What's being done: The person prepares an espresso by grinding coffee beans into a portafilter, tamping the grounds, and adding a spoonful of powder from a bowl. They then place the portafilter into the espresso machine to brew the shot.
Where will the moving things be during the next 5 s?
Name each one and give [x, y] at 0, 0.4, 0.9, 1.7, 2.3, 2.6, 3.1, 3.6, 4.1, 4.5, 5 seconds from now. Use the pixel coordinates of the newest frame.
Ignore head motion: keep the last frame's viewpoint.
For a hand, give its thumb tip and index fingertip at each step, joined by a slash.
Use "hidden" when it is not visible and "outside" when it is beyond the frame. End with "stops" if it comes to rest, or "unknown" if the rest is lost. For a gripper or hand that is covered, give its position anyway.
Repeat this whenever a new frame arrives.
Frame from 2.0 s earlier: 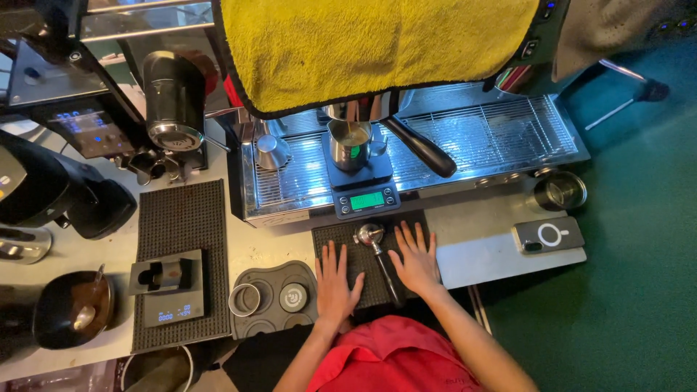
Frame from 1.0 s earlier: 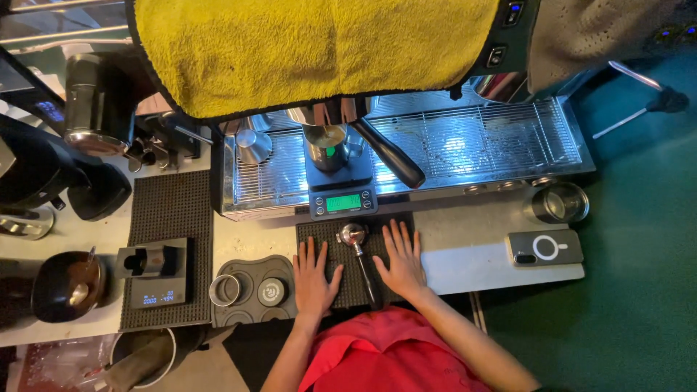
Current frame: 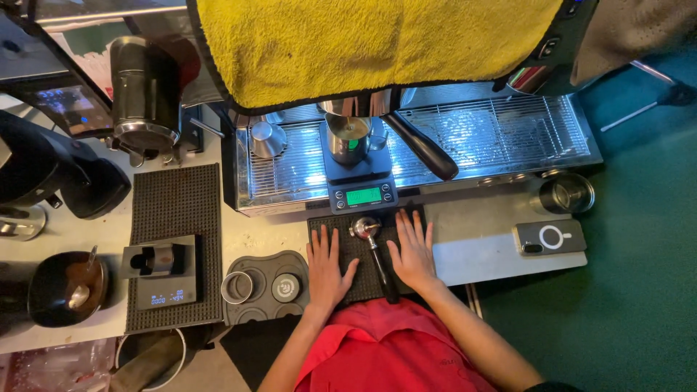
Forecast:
black scale with green display: [360, 179] [360, 179] [360, 179] [360, 179] [360, 179] [360, 179] [368, 178] [440, 166] stops
small steel pitcher: [347, 138] [347, 138] [347, 138] [347, 138] [347, 138] [347, 138] [355, 139] [433, 121] [440, 122] stops
black-handled portafilter: [404, 130] [404, 130] [404, 130] [404, 130] [404, 130] [404, 130] [404, 130] [404, 130] [401, 127] [335, 139] [300, 135]
left hand: [358, 261]/[337, 230] [360, 263]/[342, 233] [360, 262]/[342, 233] [358, 263]/[341, 235] [347, 258]/[335, 238] [338, 246]/[319, 224] [343, 214]/[334, 191] [414, 204]/[404, 182] [352, 259]/[351, 249] [352, 261]/[351, 249] [351, 266]/[352, 255]
right hand: [389, 241]/[397, 214] [387, 243]/[391, 221] [387, 243]/[391, 222] [492, 148]/[530, 104] [512, 160]/[518, 122] [417, 208]/[414, 202] [405, 197]/[402, 179] [473, 187]/[471, 169] [414, 144]/[405, 157] [339, 135]/[330, 135] [305, 125]/[307, 121]

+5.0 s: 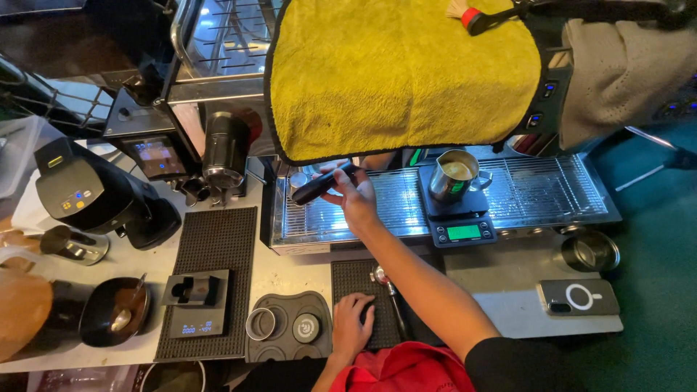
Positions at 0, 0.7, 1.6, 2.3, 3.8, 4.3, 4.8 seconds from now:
black-handled portafilter: [332, 181] [380, 215] [196, 373] [183, 382] [177, 389] outside [183, 377]
brown cloth: outside outside outside outside [190, 391] outside [181, 387]
left hand: [371, 307]/[373, 297] [369, 308]/[371, 299] outside outside outside outside outside
right hand: [337, 172]/[338, 170] [372, 227]/[368, 224] [208, 387]/[200, 370] outside/[180, 378] outside outside outside/[185, 383]

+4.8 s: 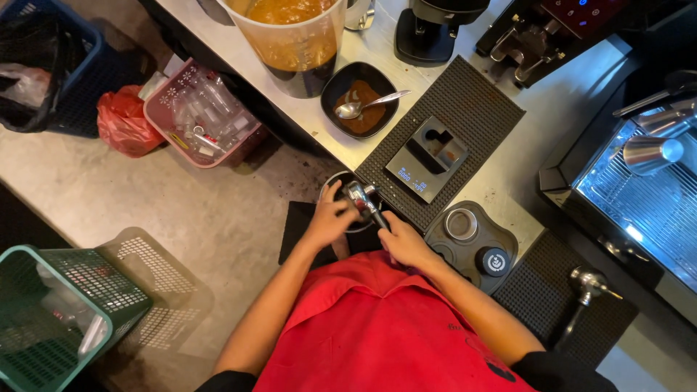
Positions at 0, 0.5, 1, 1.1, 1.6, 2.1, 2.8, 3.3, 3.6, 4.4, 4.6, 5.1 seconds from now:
black-handled portafilter: [372, 211] [363, 218] [414, 236] [427, 242] [582, 327] [610, 323] stops
black-handled portafilter: [583, 302] [583, 302] [583, 302] [583, 302] [583, 302] [583, 302] [554, 290] [479, 239] [449, 209] [456, 159] stops
metal dosing ring: [462, 224] [462, 224] [462, 224] [462, 224] [462, 224] [462, 224] [471, 223] [475, 214] [446, 183] [437, 145] stops
left hand: [358, 217]/[356, 213] [305, 209]/[300, 219] [350, 212]/[348, 207] [405, 224]/[404, 218] [569, 319]/[570, 313] [560, 318]/[564, 314] [504, 253]/[522, 236] [484, 238]/[505, 198] [453, 208]/[476, 161] [418, 157]/[454, 104] [424, 160]/[444, 98] [391, 192]/[395, 140]
right hand: [383, 233]/[377, 220] [375, 238]/[372, 212] [422, 254]/[409, 247] [438, 259]/[425, 253] [588, 348]/[583, 333] [608, 341]/[634, 338] [567, 302]/[548, 293] [490, 248]/[480, 249] [449, 221]/[453, 217] [464, 160]/[471, 160] [449, 179]/[462, 167] [414, 205]/[457, 185]

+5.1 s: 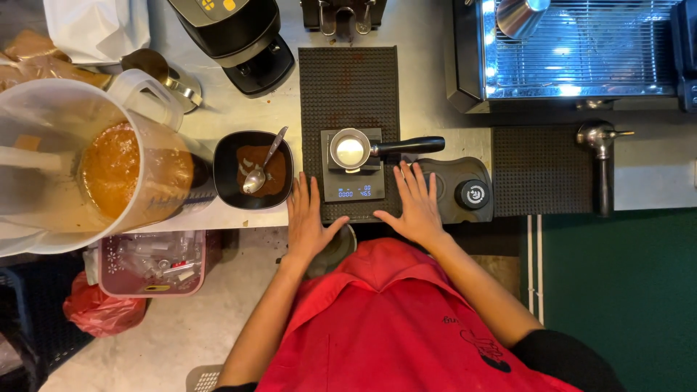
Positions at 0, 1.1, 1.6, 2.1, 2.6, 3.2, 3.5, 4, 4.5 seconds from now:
black-handled portafilter: [378, 149] [378, 149] [373, 141] [359, 65] [345, 44] stops
metal dosing ring: [350, 149] [350, 149] [348, 141] [348, 30] [344, 7] stops
right hand: [374, 213]/[393, 168] [374, 205]/[393, 166] [376, 139]/[396, 152] [365, 80]/[366, 100] [344, 55]/[342, 67] [376, 202]/[392, 165] [368, 214]/[387, 170] [373, 208]/[388, 172] [377, 205]/[388, 176]

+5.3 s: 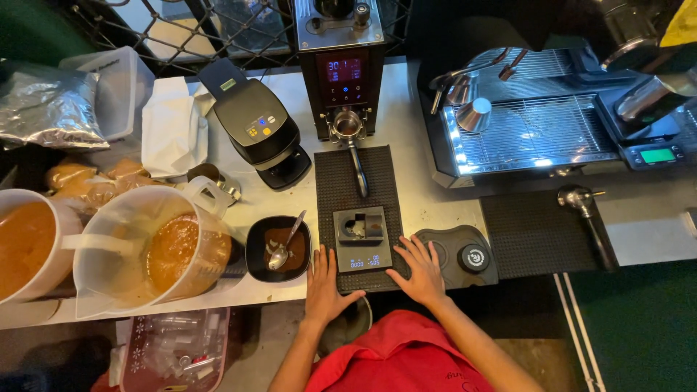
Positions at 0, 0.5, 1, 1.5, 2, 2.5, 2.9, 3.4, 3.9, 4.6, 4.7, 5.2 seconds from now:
right hand: [388, 270]/[394, 247] [399, 199]/[399, 191] [349, 177]/[362, 171] [347, 177]/[353, 172] [406, 247]/[403, 235] [399, 265]/[395, 247] stops

